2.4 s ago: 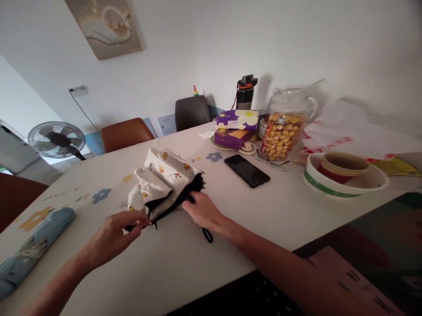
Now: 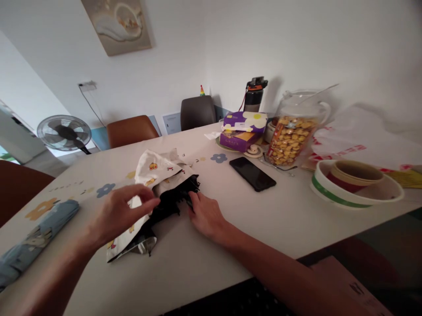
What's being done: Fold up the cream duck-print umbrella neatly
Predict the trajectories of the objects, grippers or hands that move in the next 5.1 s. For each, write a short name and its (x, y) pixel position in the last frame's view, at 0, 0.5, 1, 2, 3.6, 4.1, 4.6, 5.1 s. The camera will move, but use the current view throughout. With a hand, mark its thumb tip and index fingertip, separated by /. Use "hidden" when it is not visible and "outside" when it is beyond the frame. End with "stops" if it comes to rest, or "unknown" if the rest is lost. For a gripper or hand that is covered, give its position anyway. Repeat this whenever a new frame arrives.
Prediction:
cream duck-print umbrella: (160, 191) (155, 185) (161, 196) (160, 186) (169, 186) (176, 183) (173, 184) (166, 188)
left hand: (160, 207)/(158, 200) (124, 166)/(123, 162) (170, 188)/(177, 165) (185, 169)/(189, 143) unknown

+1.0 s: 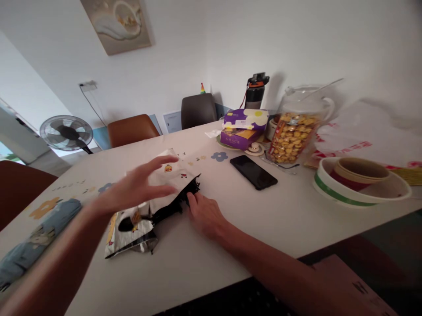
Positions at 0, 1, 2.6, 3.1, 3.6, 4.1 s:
cream duck-print umbrella: (162, 195) (160, 185) (169, 185) (176, 182) (174, 183) (166, 187)
left hand: (170, 187)/(177, 164) (184, 168)/(189, 142) unknown

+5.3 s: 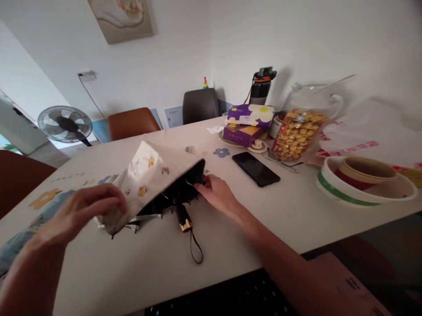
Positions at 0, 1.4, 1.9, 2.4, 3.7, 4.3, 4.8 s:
cream duck-print umbrella: (160, 183) (152, 175) (174, 177) (178, 176) (183, 178) (182, 178) (175, 175)
right hand: (196, 183)/(200, 185) (187, 210)/(185, 202) (188, 206)/(189, 203) (189, 204)/(190, 203) (189, 205)/(191, 203) (188, 207)/(188, 199) (187, 197)/(191, 200)

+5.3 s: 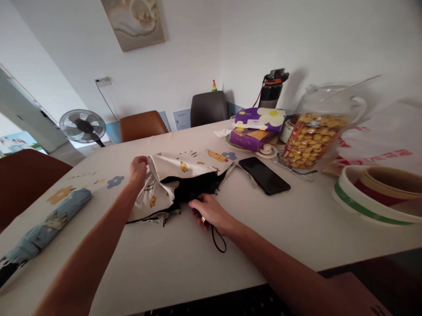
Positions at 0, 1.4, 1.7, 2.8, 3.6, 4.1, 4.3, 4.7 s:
cream duck-print umbrella: (181, 183) (179, 181) (180, 181) (178, 185) (181, 189) (174, 194) (172, 195) (171, 197)
left hand: (145, 162)/(146, 157) (178, 195)/(176, 173) (185, 200)/(195, 198) (178, 197)/(182, 180) (206, 158)/(211, 163) (124, 217)/(132, 215) (127, 219)/(129, 211) (130, 228)/(132, 221)
right hand: (191, 204)/(194, 208) (194, 185)/(190, 201) (197, 181)/(189, 198) (185, 198)/(187, 211) (180, 208)/(186, 220) (180, 211)/(182, 215) (180, 213)/(182, 217) (183, 209)/(185, 216)

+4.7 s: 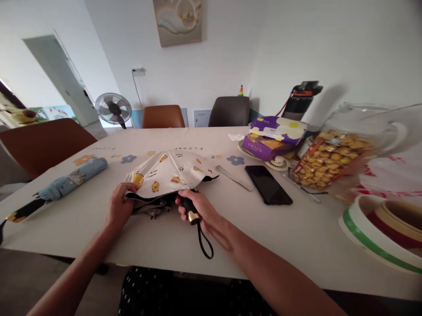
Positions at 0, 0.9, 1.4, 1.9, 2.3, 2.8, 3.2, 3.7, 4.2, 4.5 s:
cream duck-print umbrella: (171, 180) (175, 183) (171, 185) (172, 181) (180, 167) (183, 176) (178, 174) (183, 177) (180, 180) (179, 180)
left hand: (132, 197)/(134, 192) (174, 157)/(184, 154) (206, 176)/(203, 172) (206, 142)/(203, 145) (152, 148)/(153, 144) (155, 165)/(150, 154) unknown
right hand: (179, 192)/(179, 198) (177, 193)/(180, 204) (179, 191)/(182, 205) (182, 188)/(184, 200) (185, 186)/(188, 200) (184, 192)/(189, 204) (186, 194)/(190, 205) (186, 196)/(188, 204) (190, 183)/(185, 192) (187, 182)/(182, 193)

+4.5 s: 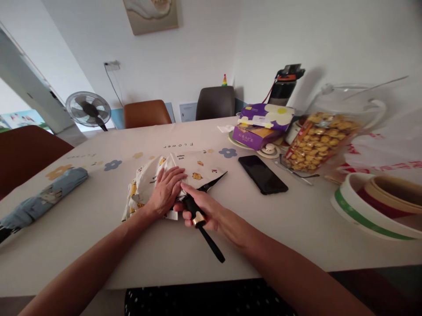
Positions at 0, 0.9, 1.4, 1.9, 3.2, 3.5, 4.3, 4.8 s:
cream duck-print umbrella: (171, 183) (178, 182) (181, 182) (175, 178) (175, 177) (175, 179) (185, 174) (189, 170)
left hand: (179, 183)/(187, 177) (214, 165)/(217, 156) (219, 158)/(219, 162) (128, 175)/(135, 168) (175, 184)/(187, 182) (177, 184)/(189, 181) (155, 180)/(165, 183) (167, 170)/(170, 162)
right hand: (181, 184)/(177, 197) (181, 202)/(184, 208) (181, 201)/(186, 206) (178, 200)/(182, 201) (177, 200)/(183, 203) (181, 185)/(185, 197) (183, 194)/(187, 201) (182, 192)/(187, 198)

